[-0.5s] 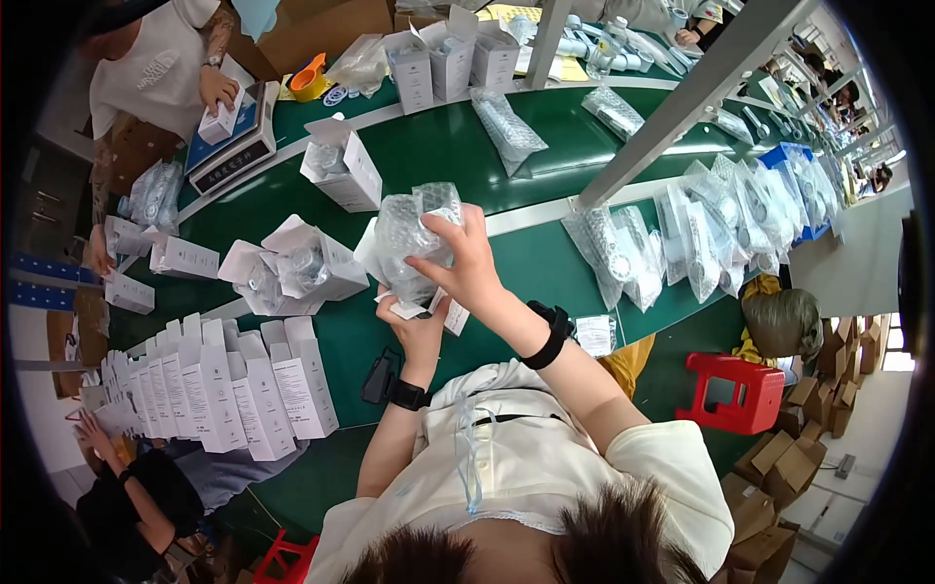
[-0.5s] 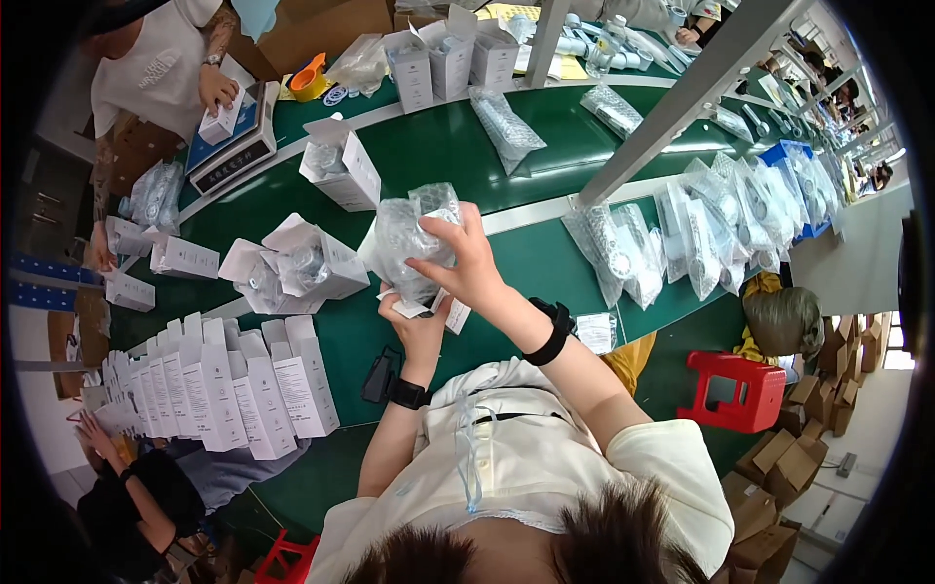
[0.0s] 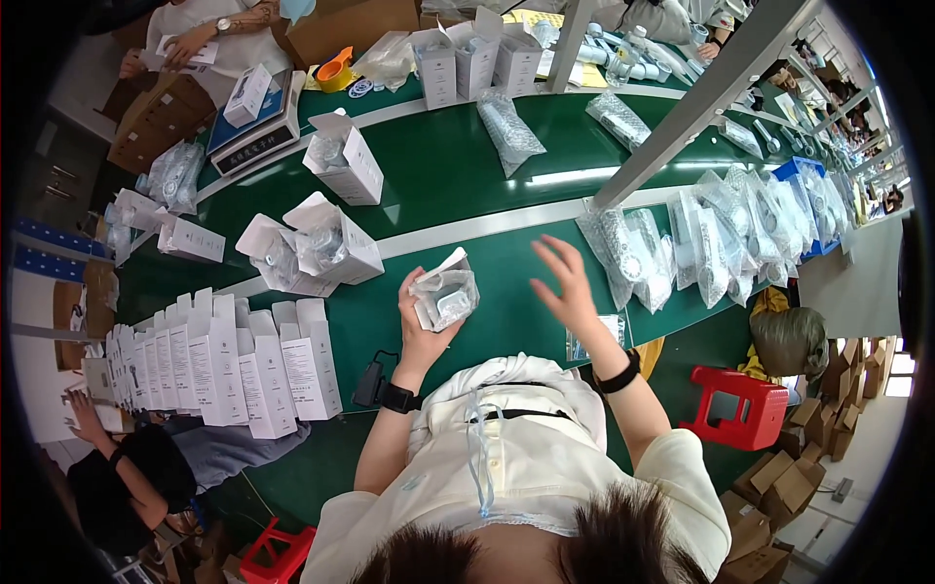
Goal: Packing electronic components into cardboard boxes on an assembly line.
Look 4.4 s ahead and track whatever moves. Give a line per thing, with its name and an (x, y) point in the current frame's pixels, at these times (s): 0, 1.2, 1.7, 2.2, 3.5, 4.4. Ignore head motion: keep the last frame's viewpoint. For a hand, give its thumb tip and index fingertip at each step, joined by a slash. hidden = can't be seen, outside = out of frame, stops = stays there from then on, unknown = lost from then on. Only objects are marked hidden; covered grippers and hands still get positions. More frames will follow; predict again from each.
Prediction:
white cardboard product box: (443, 293) (429, 287) (479, 229) (515, 108) (461, 107) (461, 107)
white cardboard product box: (314, 365) (314, 365) (349, 350) (428, 315) (441, 281) (434, 291)
bubble-wrapped device: (447, 299) (428, 295) (477, 227) (514, 101) (459, 97) (459, 97)
bubble-wrapped device: (510, 131) (510, 131) (510, 131) (510, 131) (453, 212) (441, 290)
bubble-wrapped device: (619, 121) (619, 121) (619, 121) (619, 121) (619, 121) (503, 140)
left hand: (465, 317)/(419, 287) (405, 300)/(391, 282) (373, 386)/(337, 345) (439, 314)/(402, 290) (467, 298)/(422, 280) (458, 319)/(417, 307)
right hand: (539, 294)/(537, 257) (465, 331)/(436, 302) (484, 270)/(508, 201) (528, 127)/(558, 96) (472, 253)/(493, 204) (504, 188)/(507, 155)

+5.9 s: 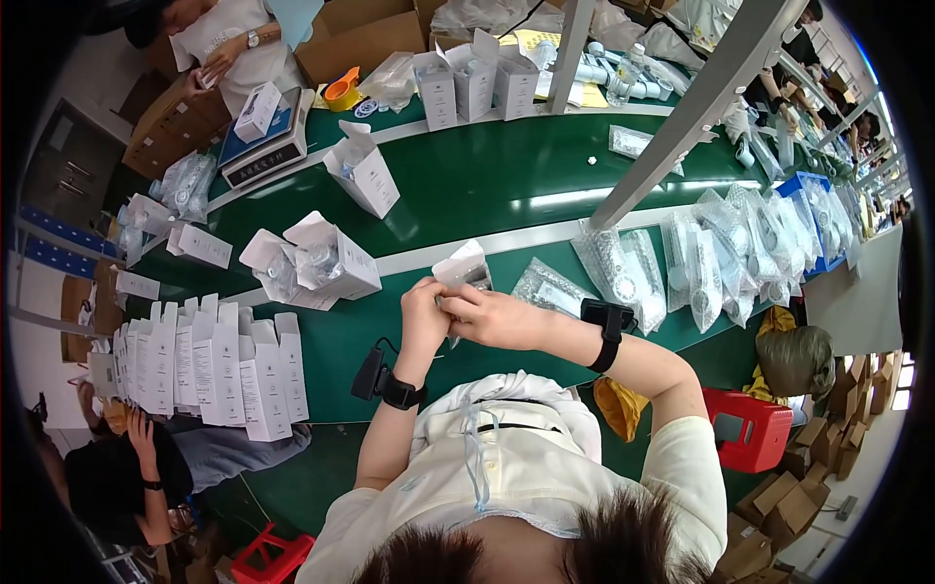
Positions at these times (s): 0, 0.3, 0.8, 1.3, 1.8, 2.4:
white cardboard product box: (465, 285) (470, 293) (470, 292) (477, 295) (477, 292) (412, 159)
bubble-wrapped device: (470, 288) (470, 299) (470, 295) (474, 302) (473, 297) (412, 156)
left hand: (453, 302)/(446, 296) (458, 301)/(451, 296) (458, 297)/(449, 294) (462, 294)/(452, 292) (455, 300)/(445, 289) (416, 321)/(403, 305)
right hand: (468, 332)/(458, 325) (483, 329)/(474, 317) (496, 317)/(487, 302) (499, 342)/(496, 321) (496, 326)/(485, 289) (410, 194)/(432, 145)

